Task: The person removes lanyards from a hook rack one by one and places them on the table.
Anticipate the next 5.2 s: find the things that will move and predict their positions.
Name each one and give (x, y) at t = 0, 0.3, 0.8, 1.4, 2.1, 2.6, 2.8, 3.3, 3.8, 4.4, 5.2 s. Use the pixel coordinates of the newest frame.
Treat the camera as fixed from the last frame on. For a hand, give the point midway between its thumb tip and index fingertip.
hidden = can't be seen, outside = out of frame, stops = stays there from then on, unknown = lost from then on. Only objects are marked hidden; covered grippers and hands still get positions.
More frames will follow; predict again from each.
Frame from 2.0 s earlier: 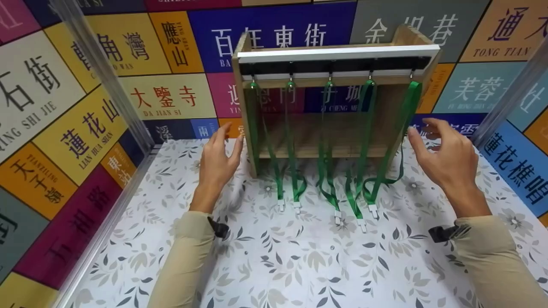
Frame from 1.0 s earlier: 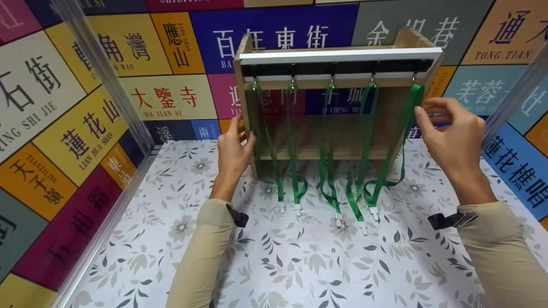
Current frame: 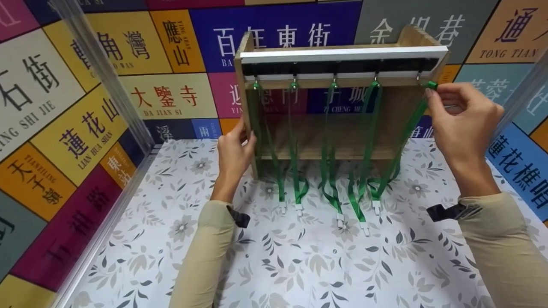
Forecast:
green lanyard: (402, 144) (413, 136) (418, 145) (432, 143) (418, 182) (409, 152) (427, 152) (414, 170) (410, 193) (400, 191) (397, 192)
right hand: (437, 85) (451, 77) (458, 80) (465, 79) (436, 142) (456, 121) (468, 114) (459, 139) (447, 185) (412, 173) (409, 169)

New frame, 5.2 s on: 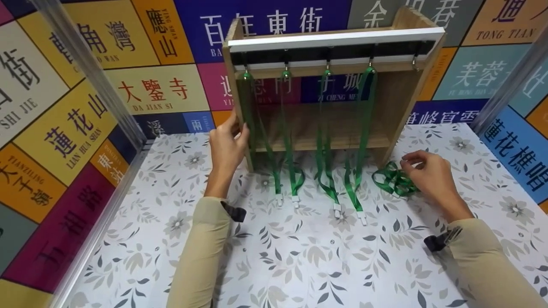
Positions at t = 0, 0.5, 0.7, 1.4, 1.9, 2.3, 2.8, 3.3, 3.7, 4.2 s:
green lanyard: (362, 148) (362, 148) (362, 148) (362, 148) (365, 146) (370, 143) (390, 160) (378, 187) (368, 195) (379, 207)
right hand: (406, 157) (389, 126) (379, 113) (366, 100) (381, 90) (403, 75) (418, 111) (400, 155) (391, 158) (411, 179)

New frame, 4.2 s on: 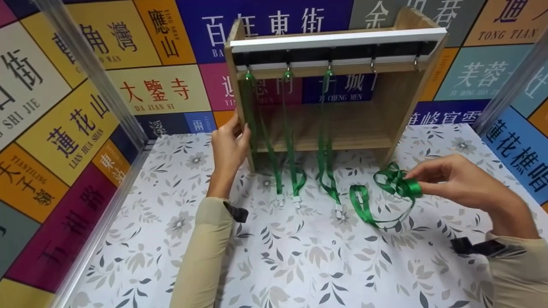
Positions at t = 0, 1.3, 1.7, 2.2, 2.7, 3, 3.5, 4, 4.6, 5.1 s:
green lanyard: (381, 208) (371, 189) (361, 192) (372, 190) (371, 199) (367, 201) (368, 201) (371, 205) stops
right hand: (413, 180) (371, 171) (374, 170) (387, 171) (387, 194) (385, 194) (385, 195) (390, 187) (375, 143) (341, 114)

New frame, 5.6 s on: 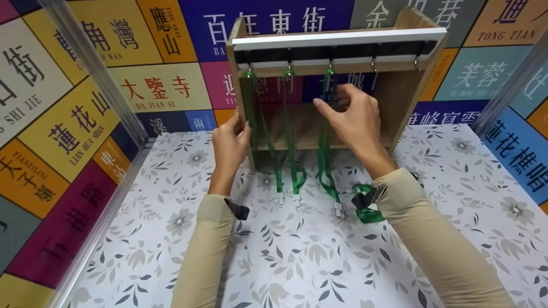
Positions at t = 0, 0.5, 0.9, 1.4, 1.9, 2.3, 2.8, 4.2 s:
green lanyard: (325, 146) (327, 146) (325, 133) (328, 140) (334, 171) (337, 166) (331, 178) (322, 178)
right hand: (329, 93) (332, 102) (336, 79) (344, 97) (350, 123) (358, 123) (347, 144) (343, 147)

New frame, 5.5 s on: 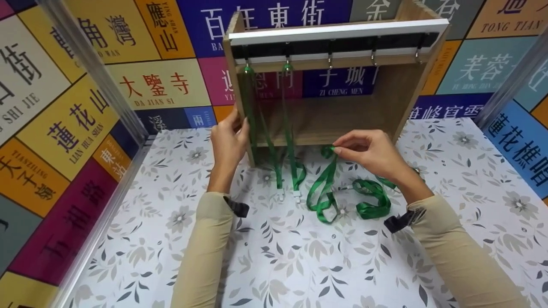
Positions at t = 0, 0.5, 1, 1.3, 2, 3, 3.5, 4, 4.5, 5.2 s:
green lanyard: (323, 187) (328, 187) (324, 199) (321, 200) (318, 196) (320, 191) stops
green lanyard: (290, 136) (290, 136) (290, 136) (290, 136) (290, 136) (290, 136) (290, 136) (284, 113) (312, 169) (328, 216)
right hand: (341, 145) (347, 151) (332, 187) (332, 181) (331, 182) (302, 114) (288, 95) (297, 72) (322, 116) (340, 193)

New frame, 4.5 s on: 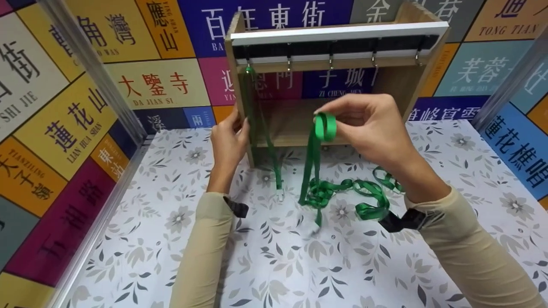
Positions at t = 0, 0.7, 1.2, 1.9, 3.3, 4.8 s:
green lanyard: (313, 169) (329, 216) (325, 230) (317, 238) stops
right hand: (324, 116) (340, 194) (336, 207) (315, 225) (283, 121) (264, 105)

